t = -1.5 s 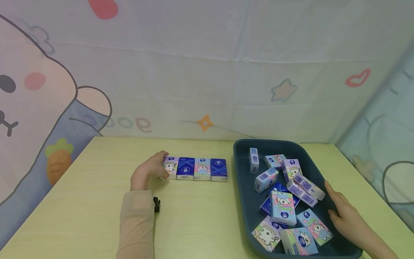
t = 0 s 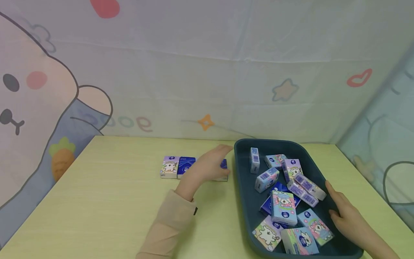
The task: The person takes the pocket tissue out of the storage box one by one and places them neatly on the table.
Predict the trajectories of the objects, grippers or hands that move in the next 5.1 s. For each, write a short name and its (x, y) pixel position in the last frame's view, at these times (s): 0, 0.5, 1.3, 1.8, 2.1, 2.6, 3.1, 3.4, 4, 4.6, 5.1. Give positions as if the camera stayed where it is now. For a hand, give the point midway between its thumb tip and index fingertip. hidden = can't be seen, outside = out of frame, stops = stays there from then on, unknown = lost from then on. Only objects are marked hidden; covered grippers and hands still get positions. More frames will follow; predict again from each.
light blue tissue pack with white cartoon figure: (267, 180) (267, 180) (267, 180) (269, 179) (269, 179) (267, 179) (264, 175) (257, 170) (234, 168) (221, 179) (220, 188)
left hand: (229, 157) (247, 166) (263, 173) (270, 175) (270, 177) (266, 175) (260, 168) (252, 165) (231, 165) (217, 175) (215, 183)

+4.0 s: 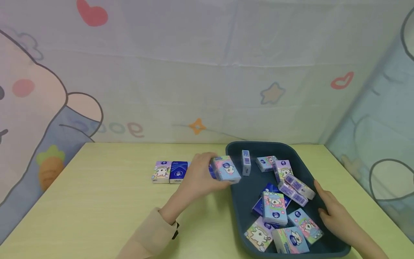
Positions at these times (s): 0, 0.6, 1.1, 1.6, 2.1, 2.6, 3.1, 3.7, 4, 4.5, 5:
light blue tissue pack with white cartoon figure: (226, 170) (213, 181) (212, 191) (214, 193) stops
left hand: (222, 167) (209, 178) (207, 186) (208, 186) (207, 186) (207, 186) (208, 186) (210, 182) (218, 173) (234, 158) (246, 158)

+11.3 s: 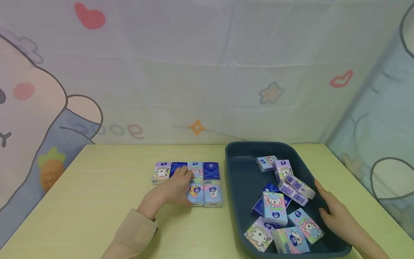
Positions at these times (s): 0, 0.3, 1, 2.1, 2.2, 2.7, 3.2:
left hand: (193, 189) (193, 189) (195, 187) (223, 164) (227, 162) (242, 155) (262, 150)

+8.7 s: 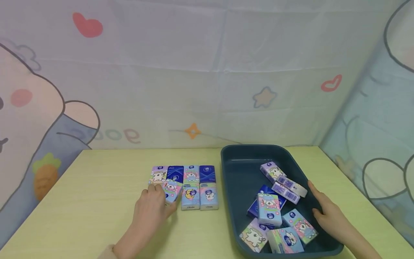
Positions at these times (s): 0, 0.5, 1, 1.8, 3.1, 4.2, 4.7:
left hand: (170, 196) (169, 201) (174, 205) (173, 204) (179, 184) (234, 155) (260, 143)

